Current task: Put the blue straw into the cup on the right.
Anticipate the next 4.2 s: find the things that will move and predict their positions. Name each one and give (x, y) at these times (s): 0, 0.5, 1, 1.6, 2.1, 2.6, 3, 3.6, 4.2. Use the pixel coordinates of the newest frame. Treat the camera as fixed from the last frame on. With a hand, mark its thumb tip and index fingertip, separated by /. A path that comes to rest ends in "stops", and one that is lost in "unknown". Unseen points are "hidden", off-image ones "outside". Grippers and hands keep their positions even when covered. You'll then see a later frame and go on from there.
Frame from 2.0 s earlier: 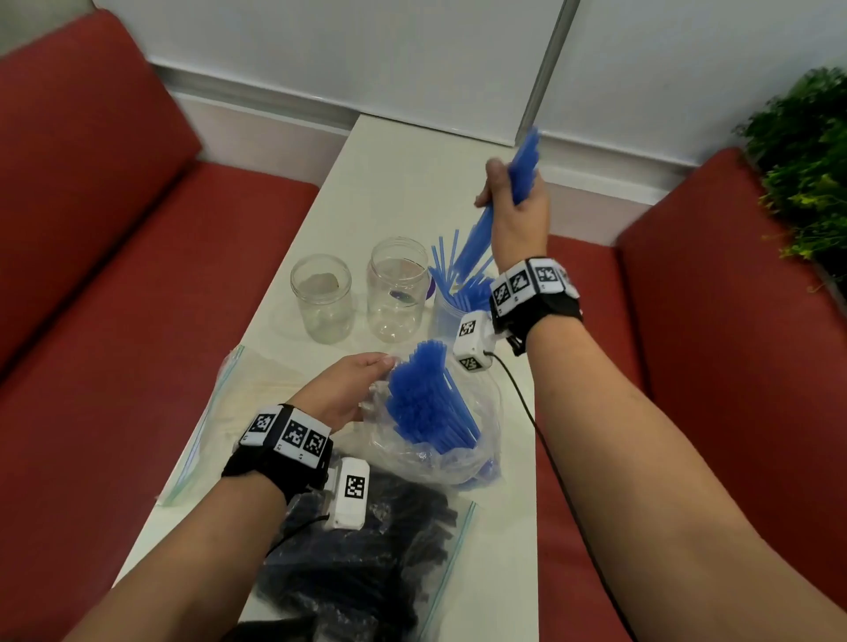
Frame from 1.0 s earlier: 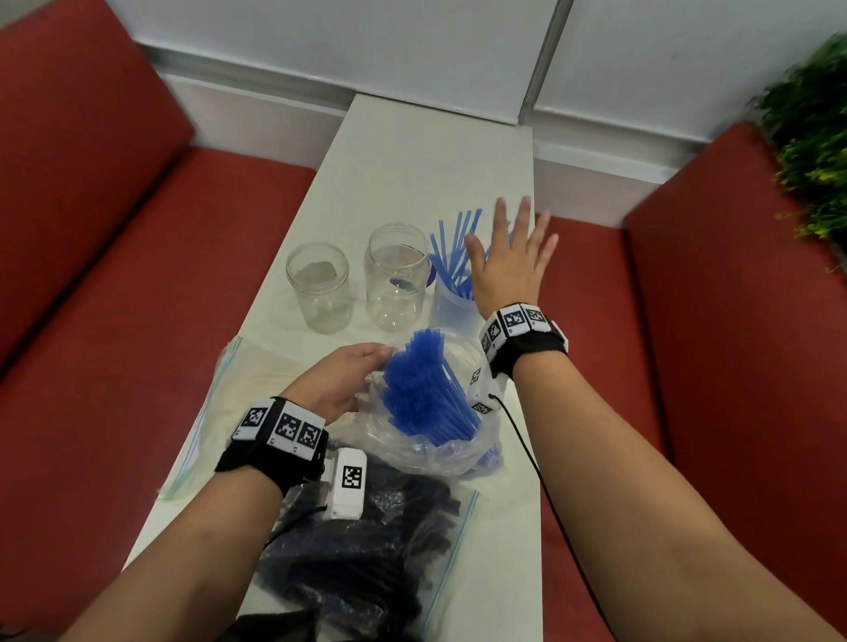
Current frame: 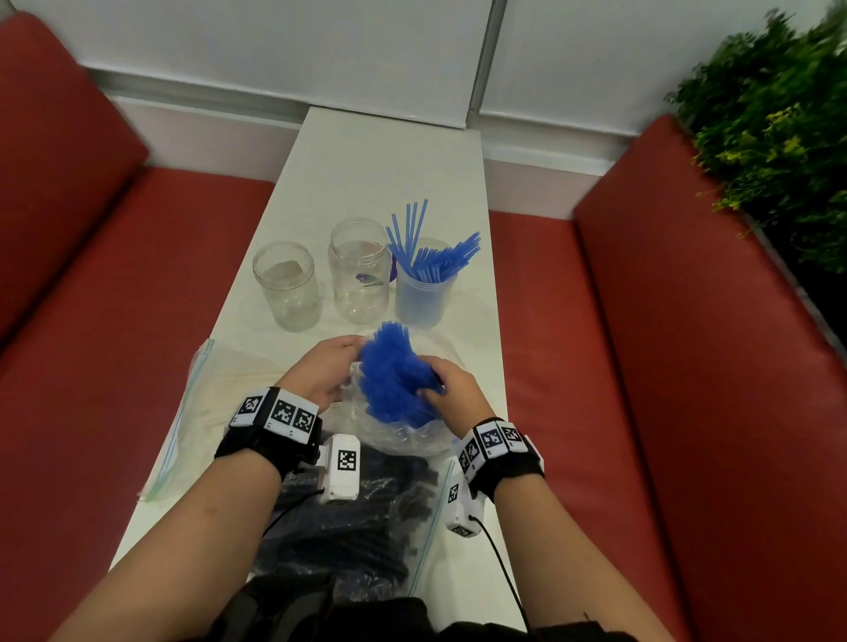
bunch of blue straws: (423, 377) (430, 363) (436, 331) (493, 104) (446, 208) hidden hidden hidden hidden
left hand: (371, 344)/(384, 348) (363, 337)/(377, 340) (356, 332)/(373, 338) (353, 324)/(370, 328) (357, 318)/(374, 322) (360, 316)/(375, 320) (358, 319)/(376, 323) (371, 334)/(387, 338) (360, 339)/(377, 342)
right hand: (421, 388)/(412, 362) (425, 361)/(422, 344) (420, 313)/(419, 309) (459, 61)/(483, 87) (419, 177)/(436, 196) (430, 183)/(430, 180) (436, 203)/(437, 187) (426, 421)/(419, 368) (438, 369)/(434, 367)

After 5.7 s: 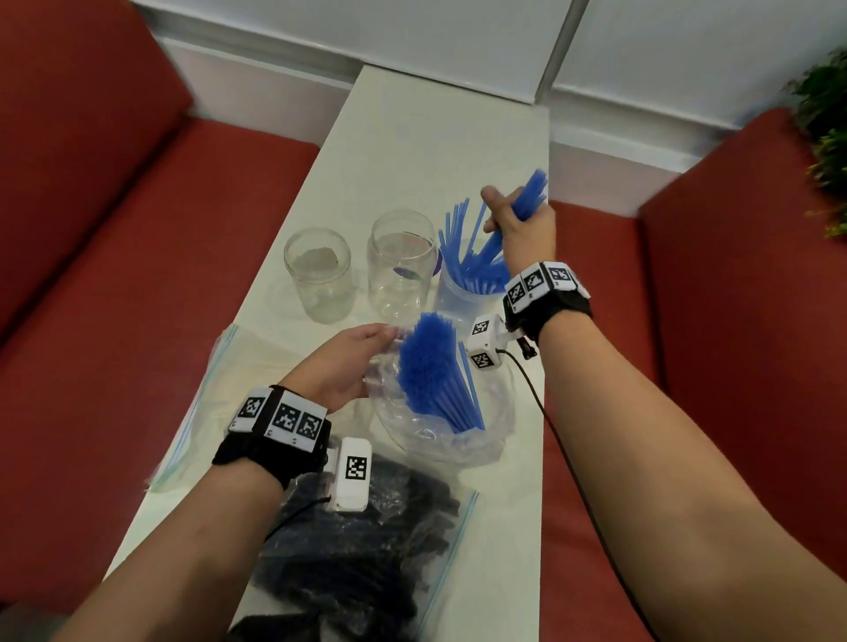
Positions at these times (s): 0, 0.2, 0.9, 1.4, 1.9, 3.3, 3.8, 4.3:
bunch of blue straws: hidden hidden hidden hidden (473, 419) (632, 111) (511, 225) hidden
left hand: (393, 330)/(412, 338) (394, 330)/(413, 336) (395, 340)/(414, 349) (394, 349)/(411, 355) (402, 360)/(419, 366) (391, 344)/(409, 352) (393, 339)/(414, 347) (397, 339)/(415, 347)
right hand: (485, 188)/(496, 217) (483, 205)/(500, 204) (473, 257)/(495, 227) (468, 383)/(468, 346) (455, 419)/(454, 393) (625, 21)/(631, 85) (487, 197)/(499, 212) (467, 237)/(463, 233)

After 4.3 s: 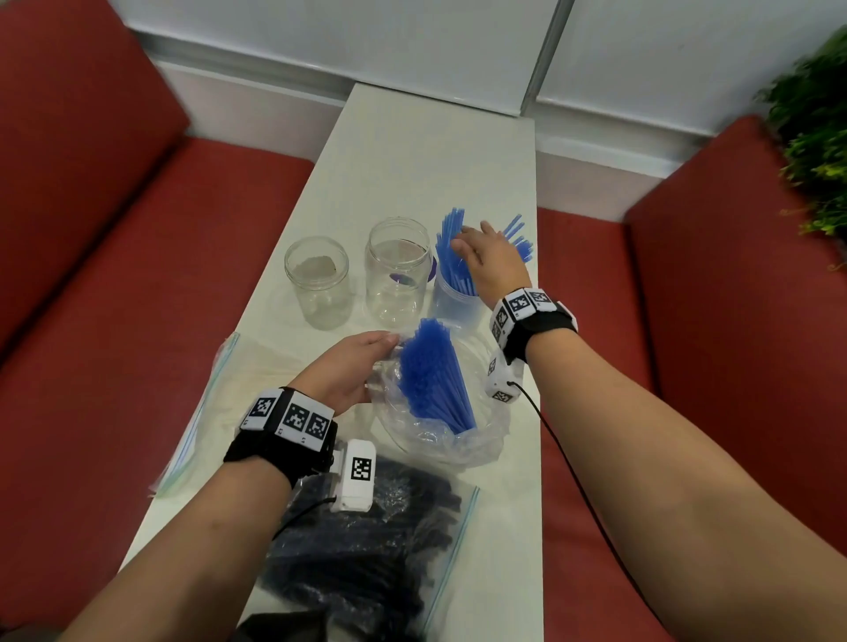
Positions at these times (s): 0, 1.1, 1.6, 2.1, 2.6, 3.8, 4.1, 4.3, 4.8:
bunch of blue straws: hidden (451, 408) (475, 392) (482, 385) (563, 232) hidden hidden hidden hidden
left hand: (396, 339)/(414, 346) (400, 357)/(416, 364) (401, 356)/(417, 364) (395, 351)/(413, 358) (398, 342)/(415, 349) (400, 334)/(419, 339) (402, 333)/(420, 340) (401, 335)/(419, 343) (401, 344)/(418, 351)
right hand: (460, 241)/(456, 238) (448, 424)/(437, 379) (464, 387)/(465, 376) (469, 379)/(467, 378) (543, 198)/(545, 201) (489, 199)/(496, 170) (448, 237)/(463, 213) (468, 214)/(503, 179) (447, 261)/(468, 221)

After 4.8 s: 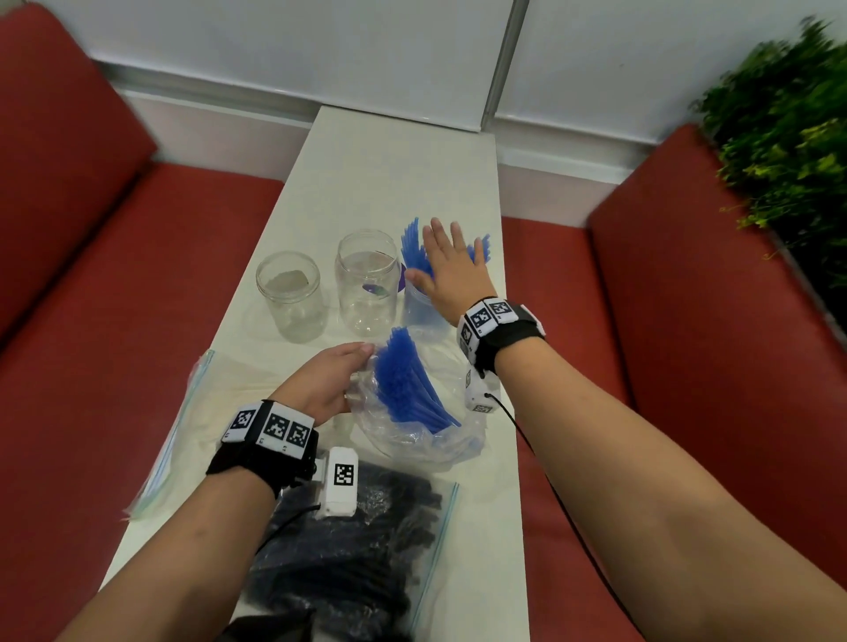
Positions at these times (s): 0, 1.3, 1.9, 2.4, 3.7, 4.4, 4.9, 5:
bunch of blue straws: hidden (433, 397) (487, 265) (482, 153) hidden hidden hidden hidden
left hand: (372, 348)/(389, 354) (366, 364)/(384, 368) (363, 358)/(381, 364) (364, 347)/(383, 352) (364, 343)/(383, 349) (363, 355)/(383, 359) stops
right hand: (411, 267)/(429, 228) (431, 399)/(422, 389) (480, 227)/(481, 222) (478, 126)/(487, 108) (431, 247)/(442, 214) (406, 388)/(401, 382) (421, 421)/(420, 404) (424, 409)/(421, 402)

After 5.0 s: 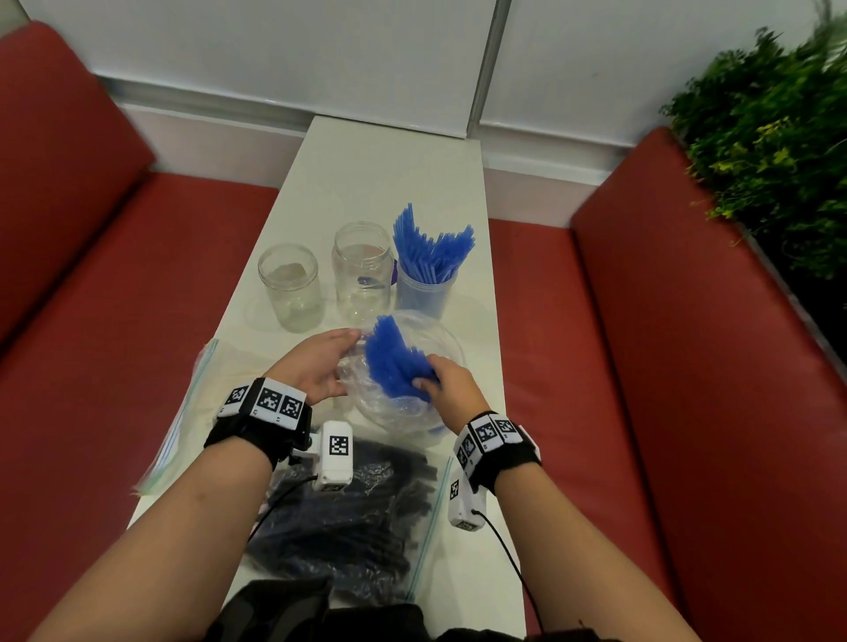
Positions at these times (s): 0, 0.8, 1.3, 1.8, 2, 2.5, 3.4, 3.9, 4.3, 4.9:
bunch of blue straws: (420, 371) (427, 339) (439, 322) (442, 303) (437, 330) (438, 310) (509, 62) (447, 150) (458, 109) (473, 159)
left hand: (360, 333)/(377, 336) (355, 330)/(372, 334) (355, 331)/(370, 335) (356, 329)/(371, 333) (356, 329)/(371, 334) (357, 328)/(373, 332) (360, 319)/(376, 325) stops
right hand: (418, 379)/(415, 374) (415, 341)/(410, 329) (419, 315)/(424, 310) (417, 292)/(425, 291) (415, 335)/(418, 332) (418, 303)/(418, 300) (493, 10)/(503, 16) (427, 134)/(434, 137) (436, 77)/(449, 80) (457, 134)/(465, 138)

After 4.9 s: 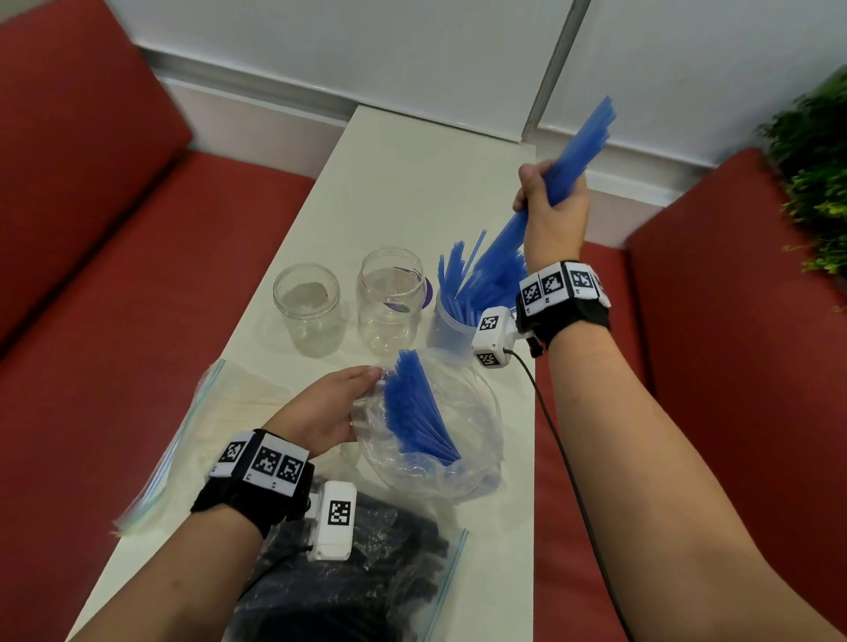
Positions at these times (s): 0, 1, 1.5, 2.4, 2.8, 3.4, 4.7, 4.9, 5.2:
bunch of blue straws: hidden hidden hidden hidden hidden (449, 440) (549, 219) (536, 229) (496, 286)
left hand: (379, 371)/(397, 378) (379, 374)/(397, 381) (383, 374)/(400, 381) (379, 386)/(395, 392) (380, 393)/(395, 398) (382, 407)/(400, 411) (375, 389)/(393, 395) stops
right hand: (523, 168)/(533, 173) (531, 160)/(542, 160) (490, 196)/(503, 159) (466, 279)/(514, 253) (457, 375)/(451, 352) (441, 449)/(439, 435) (523, 194)/(531, 199) (509, 211)/(514, 216) (494, 248)/(510, 224)

